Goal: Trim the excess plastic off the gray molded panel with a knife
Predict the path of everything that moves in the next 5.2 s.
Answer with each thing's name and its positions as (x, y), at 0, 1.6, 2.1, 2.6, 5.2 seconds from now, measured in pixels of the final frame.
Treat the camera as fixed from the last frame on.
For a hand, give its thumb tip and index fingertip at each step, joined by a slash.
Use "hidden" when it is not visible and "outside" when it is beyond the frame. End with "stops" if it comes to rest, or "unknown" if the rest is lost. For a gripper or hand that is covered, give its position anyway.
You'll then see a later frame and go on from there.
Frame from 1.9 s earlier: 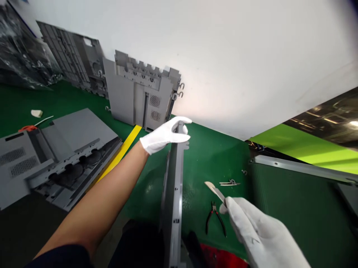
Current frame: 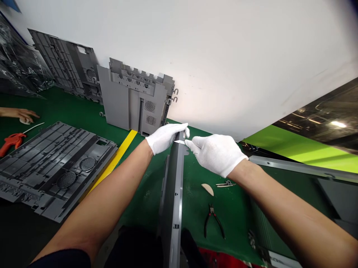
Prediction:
gray molded plastic panel: (173, 201) hidden hidden (196, 200) (188, 202)
slim metal trimming knife: (185, 143) hidden hidden (272, 187) hidden

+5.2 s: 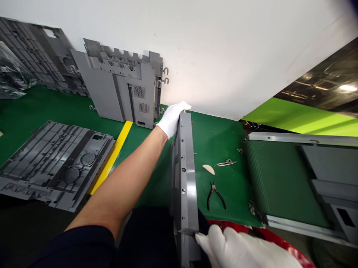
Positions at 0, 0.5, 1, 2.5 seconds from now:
slim metal trimming knife: hidden hidden (210, 200) (186, 121)

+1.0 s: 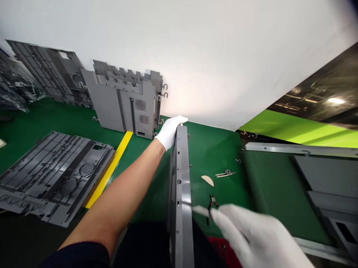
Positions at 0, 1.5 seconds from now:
slim metal trimming knife: (206, 212) (183, 134)
right hand: (212, 217)/(226, 239) (184, 132)/(197, 142)

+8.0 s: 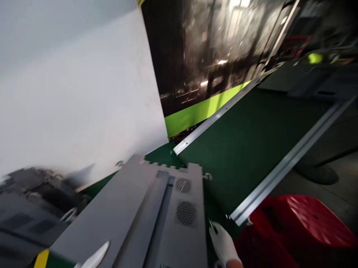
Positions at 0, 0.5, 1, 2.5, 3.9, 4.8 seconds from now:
red and black cutting pliers: hidden (185, 244) (200, 256) outside outside (171, 249)

